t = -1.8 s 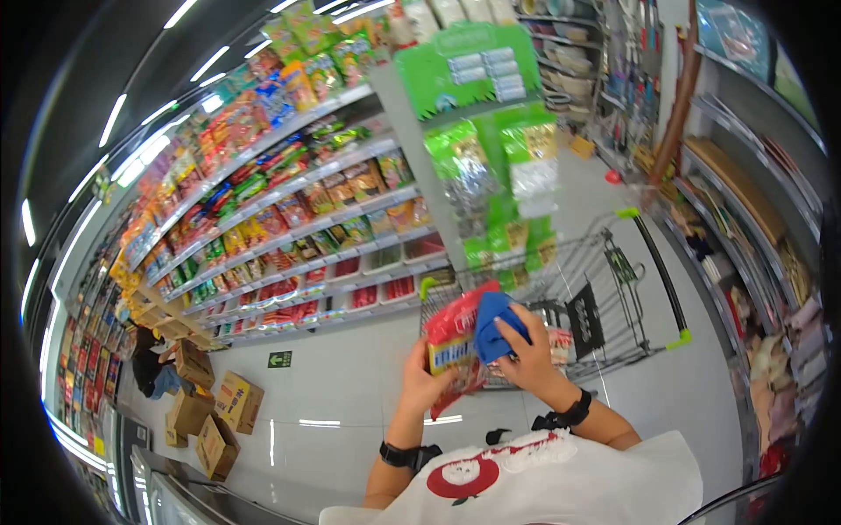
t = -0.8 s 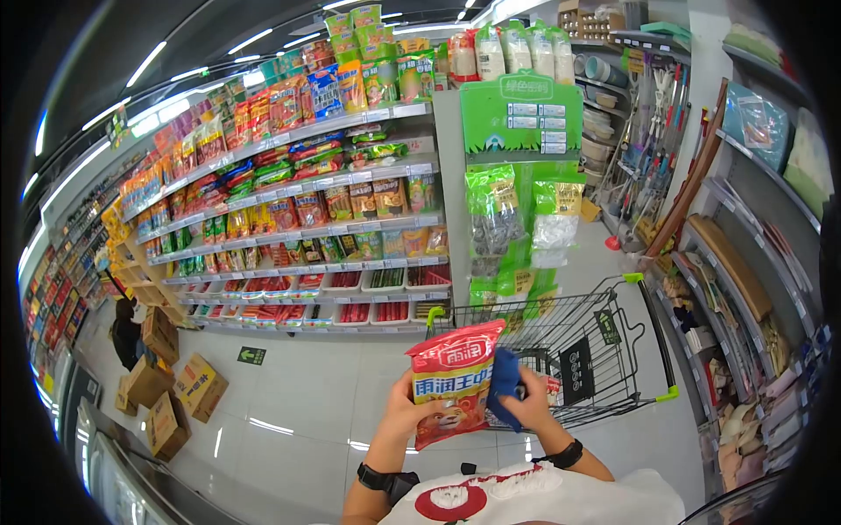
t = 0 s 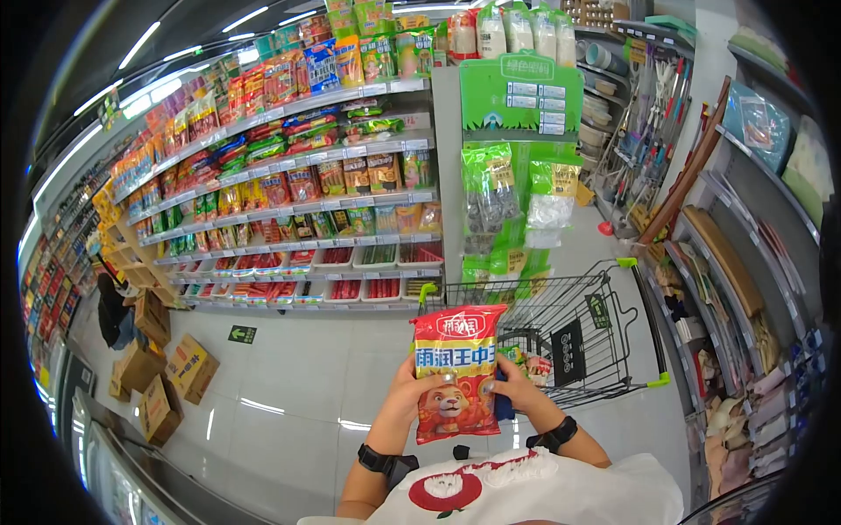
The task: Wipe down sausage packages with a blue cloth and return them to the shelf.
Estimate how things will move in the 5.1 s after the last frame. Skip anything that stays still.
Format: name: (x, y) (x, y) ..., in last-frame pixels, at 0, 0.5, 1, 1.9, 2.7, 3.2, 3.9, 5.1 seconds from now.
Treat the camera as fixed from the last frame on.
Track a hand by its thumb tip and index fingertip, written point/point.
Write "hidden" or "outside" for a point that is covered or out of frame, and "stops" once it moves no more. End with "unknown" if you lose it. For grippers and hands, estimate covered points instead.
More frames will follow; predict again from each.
red sausage package with lion picture: (457, 373) (447, 367) (421, 359) (442, 376) (449, 387) (458, 382) (450, 371) (459, 364)
blue cloth: (505, 394) (512, 344) (493, 379) (499, 357) (503, 351) (501, 339) hidden (425, 331)
left hand: (445, 378)/(440, 352) (433, 375)/(428, 353) (411, 375)/(400, 348) (429, 390)/(420, 357) (424, 403)/(425, 361) (433, 388)/(440, 361) (405, 361)/(416, 343) (430, 345)/(431, 333)
right hand: (483, 386)/(478, 355) (502, 360)/(509, 325) (493, 387)/(493, 376) (491, 372)/(493, 350) (494, 387)/(479, 347) (481, 392)/(478, 349) (467, 396)/(462, 368) (446, 402)/(478, 330)

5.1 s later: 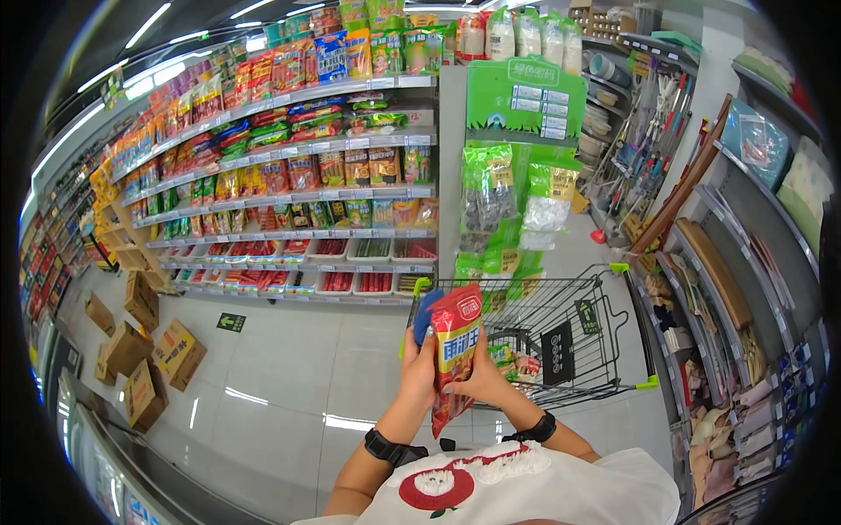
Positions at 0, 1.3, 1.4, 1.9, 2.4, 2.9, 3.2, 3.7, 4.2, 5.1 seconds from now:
red sausage package with lion picture: (456, 352) (472, 359) (474, 354) (480, 345) (477, 351) (491, 332) (474, 355) (515, 309) (501, 304) (469, 351)
blue cloth: (424, 318) (424, 336) (438, 320) (446, 329) (425, 330) (450, 348) (420, 328) (461, 355) (488, 350) (472, 339)
left hand: (429, 332)/(430, 320) (424, 317)/(411, 303) (444, 332)/(436, 314) (448, 352)/(443, 334) (431, 342)/(419, 327) (451, 362)/(444, 345) (423, 330)/(411, 315) (466, 372)/(456, 358) (485, 381)/(485, 365) (485, 372)/(493, 357)
right hand: (443, 389)/(476, 319) (491, 344)/(462, 347) (492, 339)/(464, 340) (505, 336)/(473, 335) (503, 344)/(475, 340) (517, 319)/(486, 312) (501, 352)/(471, 340) (539, 309)/(516, 291) (531, 315)/(502, 305) (490, 330)/(461, 324)

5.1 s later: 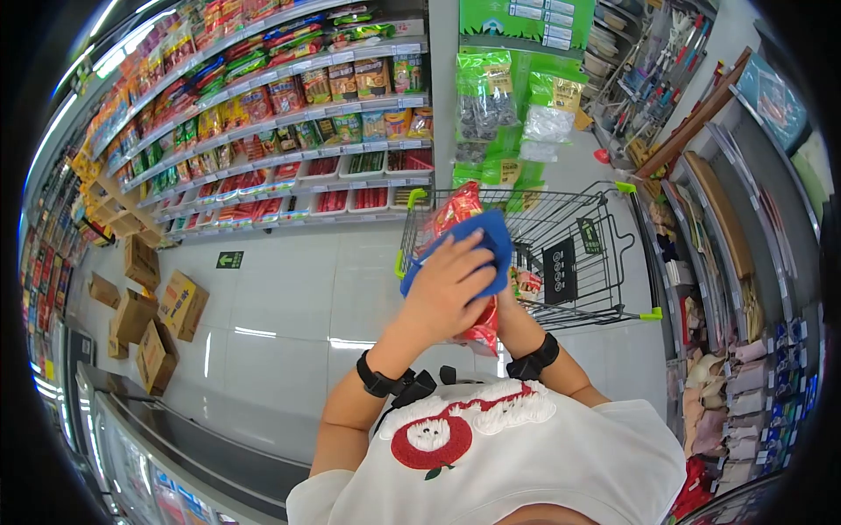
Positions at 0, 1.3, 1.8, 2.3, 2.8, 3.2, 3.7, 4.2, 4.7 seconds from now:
red sausage package with lion picture: (465, 266) (430, 283) (362, 284) (310, 277) (327, 295) (327, 323) (336, 304) (316, 329) (326, 318)
blue cloth: (467, 253) (368, 253) (345, 343) (275, 300) (302, 301) (289, 292) (304, 299) (275, 283) (298, 302)
left hand: (483, 292)/(491, 274) (372, 271)/(355, 239) (334, 310)/(348, 290) (300, 319)/(285, 272) (322, 329)/(301, 288) (293, 309)/(282, 283) (306, 323)/(296, 296) (280, 303)/(265, 278) (302, 324)/(289, 300)
right hand: (488, 243)/(456, 237) (448, 268)/(424, 256) (394, 264)/(373, 257) (340, 274)/(344, 241) (324, 287)/(345, 261) (326, 304)/(313, 306) (352, 281)/(327, 276) (323, 311)/(306, 315) (338, 296)/(318, 292)

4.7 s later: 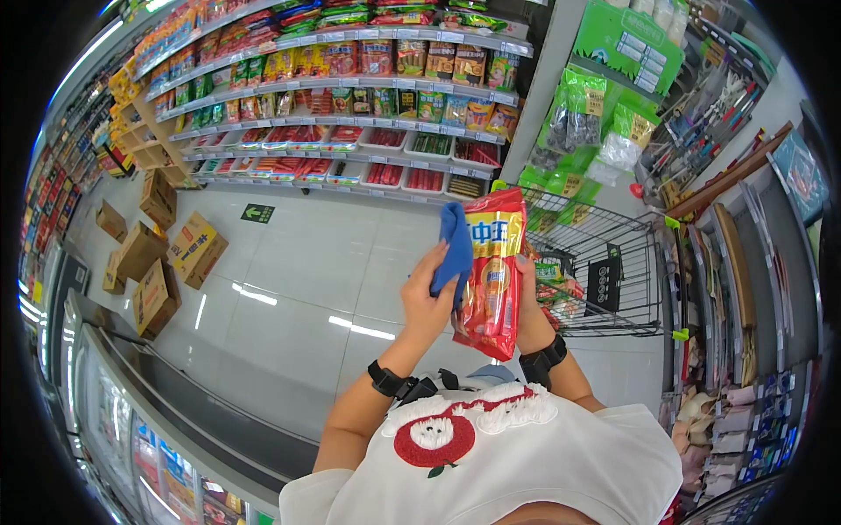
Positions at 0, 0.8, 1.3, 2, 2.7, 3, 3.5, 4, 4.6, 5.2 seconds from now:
red sausage package with lion picture: (490, 273) (505, 294) (533, 269) (599, 208) (544, 186) (442, 152) (360, 137) (386, 106) (455, 55) (473, 21)
blue cloth: (453, 252) (467, 235) (494, 223) (571, 267) (501, 243) (398, 212) (340, 204) (368, 151) (428, 80) (443, 39)
left hand: (450, 277)/(444, 248) (461, 254)/(458, 229) (490, 235)/(484, 216) (569, 264)/(565, 256) (501, 220)/(500, 211) (405, 177)/(407, 174) (343, 161)/(354, 161) (372, 125)/(375, 127) (434, 63)/(442, 66) (455, 28)/(465, 31)
right hand: (521, 252)/(478, 246) (533, 291)/(483, 280) (560, 257)/(514, 249) (620, 199)/(594, 186) (563, 176)/(531, 169) (471, 135)/(436, 135) (379, 115)/(361, 119) (388, 104)/(397, 99) (463, 58)/(467, 57) (473, 30)/(491, 31)

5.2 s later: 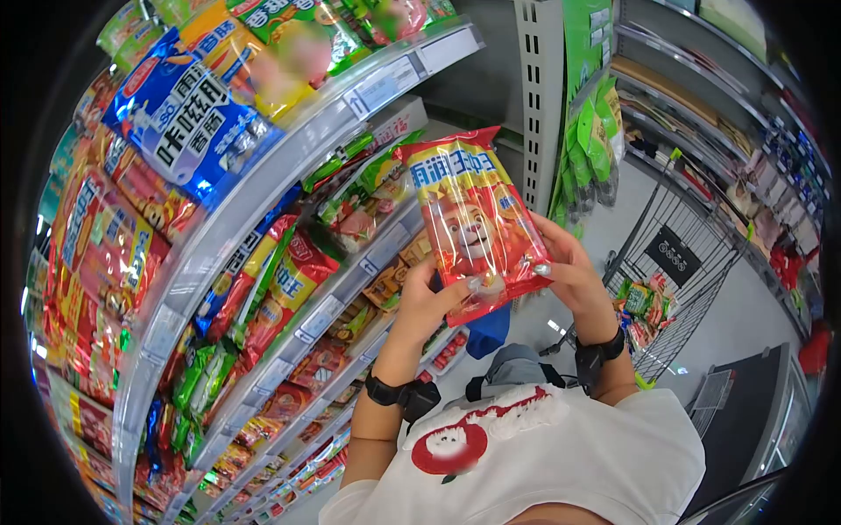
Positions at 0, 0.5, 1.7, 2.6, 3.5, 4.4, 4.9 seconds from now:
red sausage package with lion picture: (473, 223) (458, 141) (407, 119) stops
blue cloth: (488, 328) (482, 217) (439, 171) (442, 177) (579, 318) (699, 388) (671, 333)
left hand: (474, 282)/(467, 254) (458, 160)/(455, 149) (413, 137)/(400, 124) (425, 154)/(388, 136) (563, 319)/(557, 287) (697, 391)/(692, 384) (671, 334)/(667, 333)
right hand: (541, 266)/(524, 211) (521, 152)/(497, 125) (423, 94)/(415, 91) (434, 106)/(439, 96) (606, 309)/(576, 300) (712, 387)/(700, 386) (677, 338)/(668, 339)

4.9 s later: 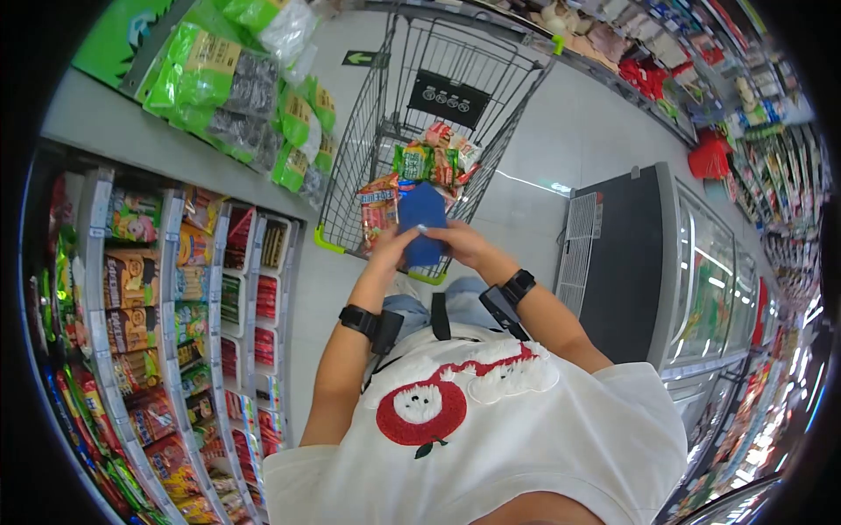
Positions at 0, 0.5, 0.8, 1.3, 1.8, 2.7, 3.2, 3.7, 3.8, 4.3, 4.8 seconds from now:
blue cloth: (422, 223) (402, 188) (402, 178) (389, 203) (382, 204) (388, 184) (403, 175) (468, 221) (530, 244) (586, 223) (594, 249)
orange and red sausage package: (380, 207) (380, 207) (379, 210) (381, 222) (384, 232) (395, 212) (395, 200) (408, 228) (449, 237) (493, 216) (496, 251)
left hand: (417, 227)/(419, 223) (365, 209)/(359, 219) (372, 208)/(355, 221) (375, 228)/(362, 234) (375, 239)/(364, 240) (379, 202)/(372, 218) (409, 212)/(402, 229) (517, 387)/(482, 379) outside unknown
right hand: (428, 230)/(423, 229) (398, 186)/(399, 189) (403, 175)/(403, 181) (392, 200)/(393, 206) (383, 202)/(384, 207) (388, 177)/(392, 187) (411, 168)/(405, 177) (480, 216)/(425, 230) (512, 236)/(457, 221) (569, 247)/(523, 239) (615, 245)/(569, 247)

